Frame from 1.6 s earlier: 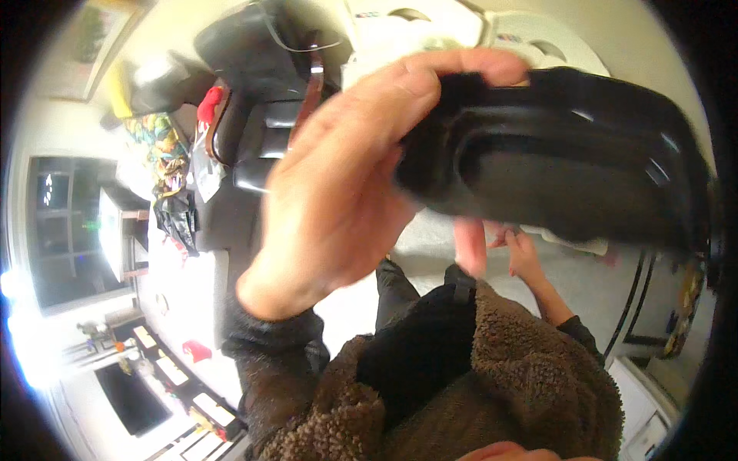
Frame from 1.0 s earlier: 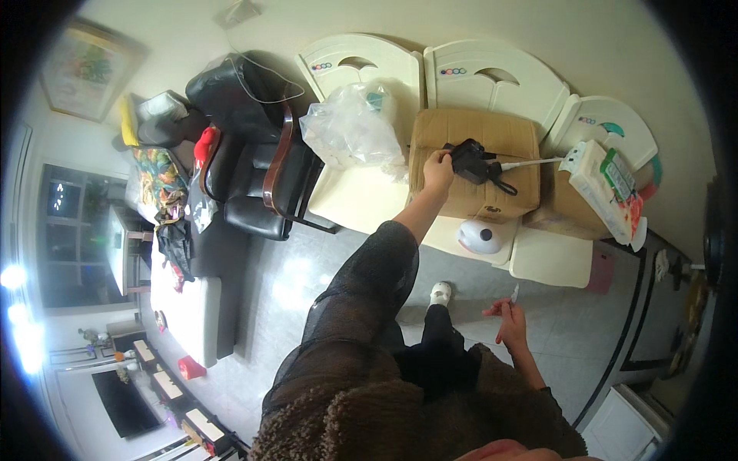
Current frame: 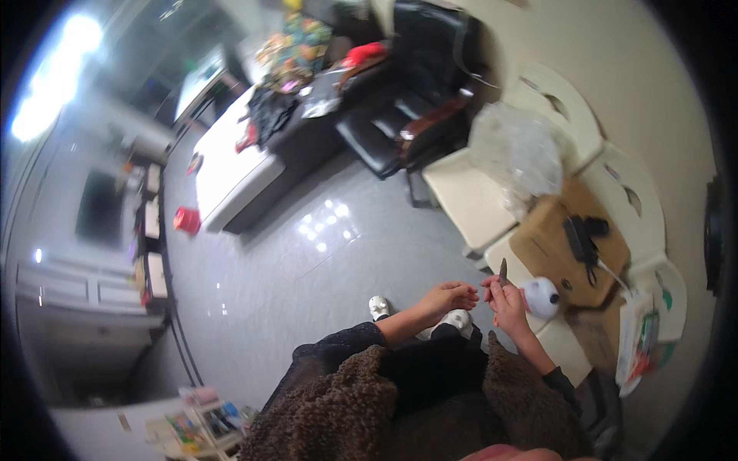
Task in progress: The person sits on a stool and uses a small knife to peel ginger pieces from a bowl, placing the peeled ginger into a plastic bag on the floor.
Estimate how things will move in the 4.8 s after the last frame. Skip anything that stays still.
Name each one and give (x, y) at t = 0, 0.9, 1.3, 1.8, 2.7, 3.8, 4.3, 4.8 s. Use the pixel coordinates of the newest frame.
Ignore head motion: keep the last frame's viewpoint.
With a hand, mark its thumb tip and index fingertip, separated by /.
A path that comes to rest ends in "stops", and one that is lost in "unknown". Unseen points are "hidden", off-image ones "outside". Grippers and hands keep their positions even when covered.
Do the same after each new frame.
small knife with orange handle: (502, 282) (229, 299) (210, 281) (211, 248) (181, 275) stops
left hand: (467, 285)/(475, 291) (221, 314)/(226, 301) (205, 300)/(212, 287) (195, 275)/(198, 277) (175, 278)/(175, 284) (184, 275)/(190, 265) stops
right hand: (493, 282)/(483, 287) (226, 299)/(225, 308) (209, 282)/(209, 292) (208, 254)/(210, 260) (179, 282)/(182, 284) (180, 280)/(182, 280) stops

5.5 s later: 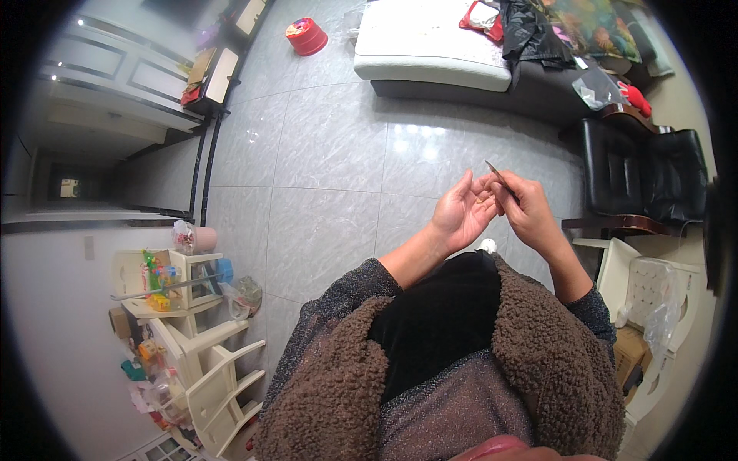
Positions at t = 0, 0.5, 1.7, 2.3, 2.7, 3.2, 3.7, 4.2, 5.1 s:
small knife with orange handle: (503, 182) (510, 181) (490, 200) (490, 202) (501, 194) (497, 194) (503, 193) (489, 203) (486, 196)
left hand: (466, 169)/(501, 174) (467, 169)/(502, 174) (476, 171)/(484, 171) (471, 175)/(478, 178) (464, 177)/(475, 178) (479, 184)/(486, 186) (476, 187)/(482, 188) (464, 167)/(473, 170) (465, 183)/(475, 179)
right hand: (496, 189)/(489, 188) (497, 190)/(491, 184) (494, 219)/(481, 220) (498, 215)/(484, 220) (509, 209)/(494, 211) (505, 210)/(491, 213) (507, 206)/(493, 209) (497, 217)/(483, 222) (492, 211)/(477, 212)

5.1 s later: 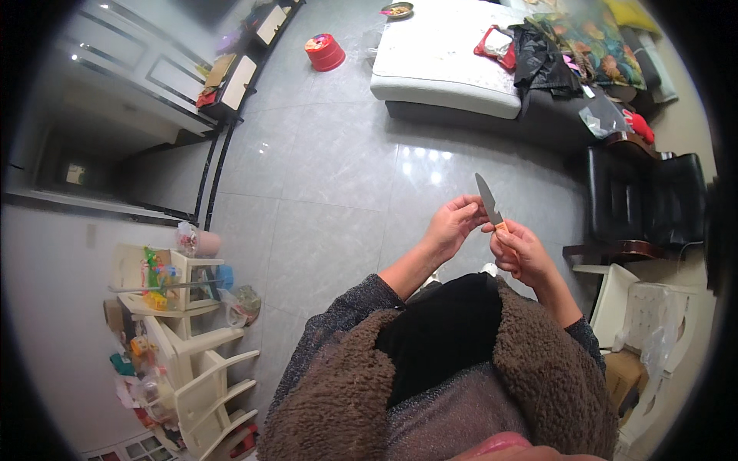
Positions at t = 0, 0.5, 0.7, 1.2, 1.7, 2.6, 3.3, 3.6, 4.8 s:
small knife with orange handle: (495, 216) (493, 217) (490, 220) (497, 217) (496, 219) (499, 206) (509, 205) (504, 205) (524, 213)
left hand: (475, 203)/(484, 200) (476, 201)/(483, 205) (482, 204)/(488, 207) (476, 208)/(481, 211) (473, 209)/(476, 216) (480, 218)/(489, 216) (486, 200)/(500, 204) (478, 192)/(501, 200) (474, 191)/(497, 192)
right hand: (501, 230)/(486, 230) (500, 231)/(486, 233) (494, 235)/(483, 236) (498, 235)/(486, 233) (498, 236)/(487, 234) (485, 224)/(485, 220) (499, 219)/(511, 216) (500, 218)/(503, 211) (506, 224)/(505, 225)

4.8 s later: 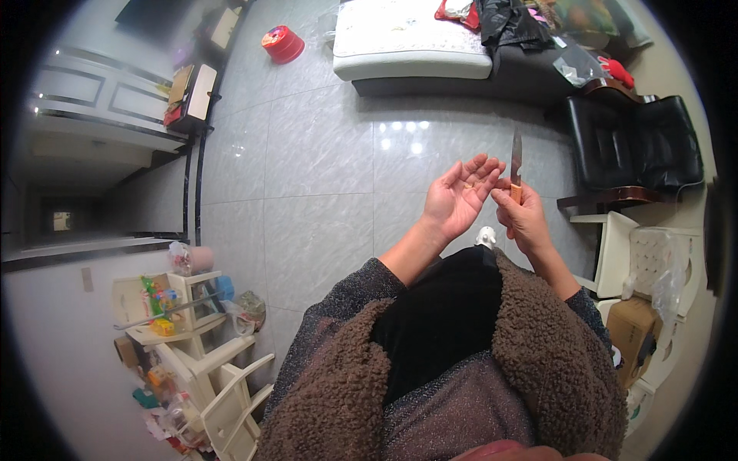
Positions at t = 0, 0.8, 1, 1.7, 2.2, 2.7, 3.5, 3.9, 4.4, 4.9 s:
small knife with orange handle: (515, 175) (503, 171) (509, 170) (509, 181) (517, 181) (506, 187) (486, 184) (464, 174) (462, 101) (354, 69)
left hand: (458, 160)/(483, 157) (459, 161)/(490, 159) (461, 162)/(491, 161) (464, 165)/(494, 164) (460, 166)/(488, 166) (460, 168)/(486, 170) (443, 166)/(469, 165) (419, 163)/(445, 159) (406, 110)/(429, 106) (330, 97)/(346, 86)
right hand: (498, 190)/(497, 190) (491, 179)/(487, 173) (500, 175)/(497, 165) (498, 187)/(492, 172) (504, 192)/(501, 172) (497, 195)/(493, 177) (482, 193)/(480, 176) (460, 184)/(457, 168) (455, 113)/(445, 106) (354, 78)/(347, 81)

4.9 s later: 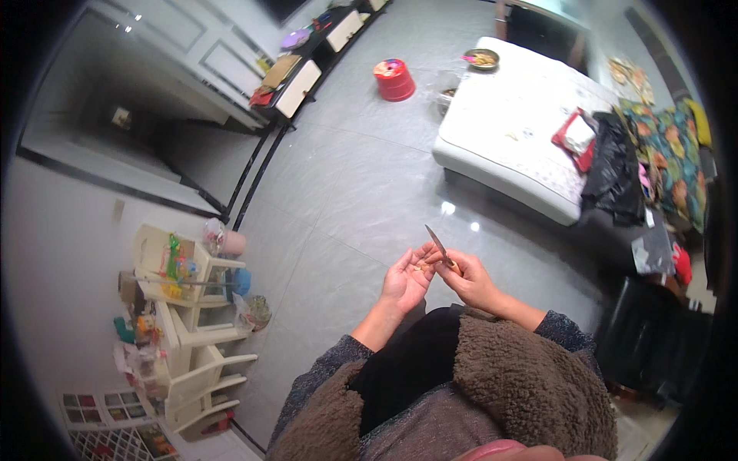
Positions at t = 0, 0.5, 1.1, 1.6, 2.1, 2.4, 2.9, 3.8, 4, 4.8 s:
small knife with orange handle: (444, 254) (391, 140) (384, 59) (406, 38) (440, 33) (452, 23) (455, 45) (445, 67) (438, 63) (455, 63)
left hand: (409, 248)/(430, 244) (334, 160)/(350, 157) (333, 84)/(345, 82) (363, 44)/(371, 47) (411, 34)/(413, 37) (425, 38)/(428, 43) (443, 61)/(445, 66) (451, 88)/(453, 91) (447, 83)/(452, 86) (477, 56)/(479, 55)
right hand: (439, 267)/(431, 263) (381, 153)/(377, 154) (376, 67)/(374, 70) (397, 40)/(395, 42) (430, 33)/(428, 35) (443, 23)/(441, 24) (449, 41)/(449, 42) (442, 65)/(443, 65) (434, 62)/(435, 63) (449, 61)/(450, 63)

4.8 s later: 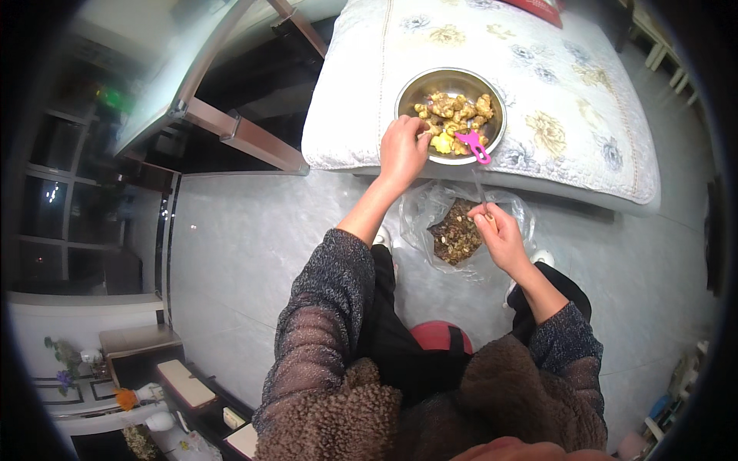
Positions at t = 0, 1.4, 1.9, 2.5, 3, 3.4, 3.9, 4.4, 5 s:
small knife with orange handle: (482, 198) (485, 192) (488, 198) (489, 201) (494, 193) (502, 189) (503, 134) (510, 181) (486, 208)
knobby ginger piece: (428, 130) (474, 229) (476, 236) (476, 240) (476, 233) (470, 238) (470, 220) stops
small ginger knob: hidden hidden hidden hidden hidden (481, 217) (479, 150) hidden hidden
left hand: (429, 139)/(424, 131) (466, 212)/(476, 218) (480, 231)/(486, 228) (479, 237)/(483, 234) (481, 233)/(487, 232) (481, 242)/(481, 240) (475, 229)/(478, 212) (467, 222)/(474, 204) (474, 225)/(481, 205)
right hand: (478, 217)/(473, 218) (478, 215)/(479, 212) (478, 218)/(478, 218) (478, 218)/(478, 219) (481, 212)/(482, 214) (490, 205)/(488, 211) (491, 142)/(493, 143) (506, 199)/(504, 203) (493, 219)/(495, 222)

